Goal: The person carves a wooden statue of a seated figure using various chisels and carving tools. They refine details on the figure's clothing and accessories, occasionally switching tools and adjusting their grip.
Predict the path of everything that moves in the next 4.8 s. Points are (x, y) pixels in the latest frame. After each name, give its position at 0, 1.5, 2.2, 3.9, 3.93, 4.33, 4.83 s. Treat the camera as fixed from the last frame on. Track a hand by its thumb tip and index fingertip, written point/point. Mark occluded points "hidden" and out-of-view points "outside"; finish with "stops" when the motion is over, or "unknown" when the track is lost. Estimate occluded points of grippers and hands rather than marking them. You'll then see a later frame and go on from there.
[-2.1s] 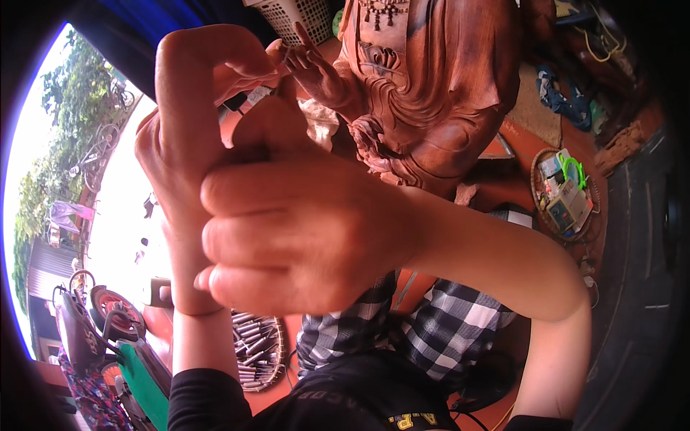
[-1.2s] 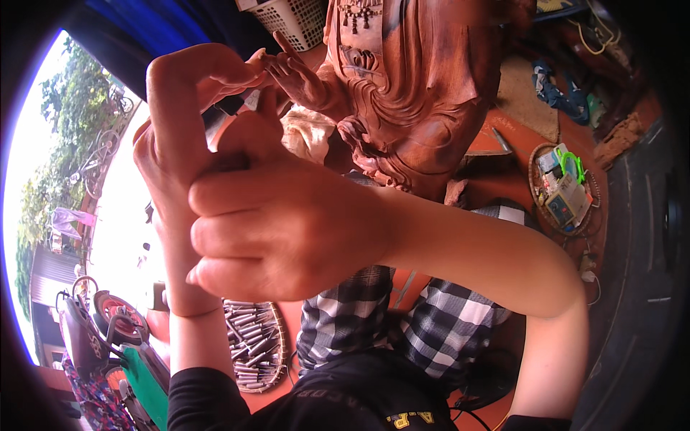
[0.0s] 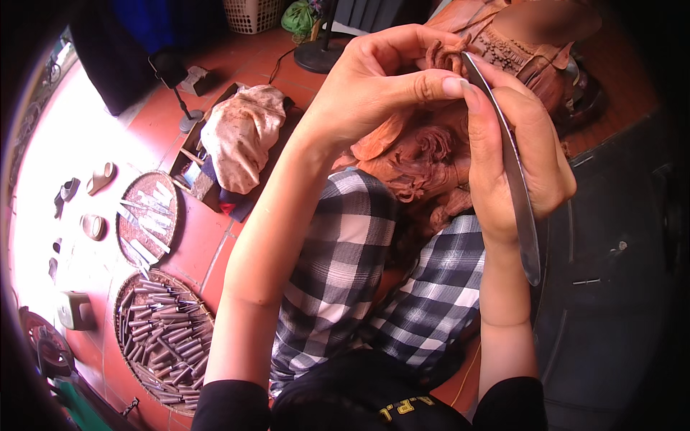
flat steel carving chisel: (515, 172) (530, 172) (527, 182) (430, 267) (422, 265) (142, 256) (143, 267)
left hand: (460, 86)/(462, 44) (484, 94)/(470, 58) (476, 98)/(464, 51) (362, 277)/(365, 247) (354, 277)/(354, 255) (152, 244)/(153, 252) (156, 272)/(157, 281)
right hand: (473, 86)/(481, 76) (474, 86)/(480, 76) (464, 101)/(480, 95) (369, 275)/(385, 254) (362, 286)/(377, 258) (345, 262)/(336, 241) (335, 262)/(330, 244)

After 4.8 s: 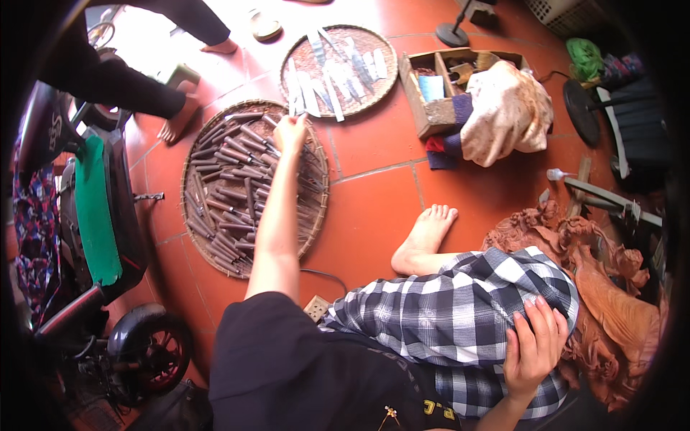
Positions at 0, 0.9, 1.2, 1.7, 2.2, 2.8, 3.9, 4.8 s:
long wooden mallet stick: hidden hidden (463, 329) (462, 334) (469, 351) hidden (462, 366) (462, 366)
left hand: (304, 115)/(296, 122) (473, 182)/(469, 180) (483, 206)/(476, 201) (469, 216)/(459, 209) (439, 228)/(427, 222) (423, 290)/(418, 282) (432, 213)/(443, 218) (494, 253)/(485, 246)
right hand: (510, 331)/(520, 317) (519, 407)/(519, 404) (485, 350)/(481, 350) (465, 321)/(469, 332) (465, 341)/(462, 348) (524, 393)/(515, 387) (550, 351)/(543, 328) outside

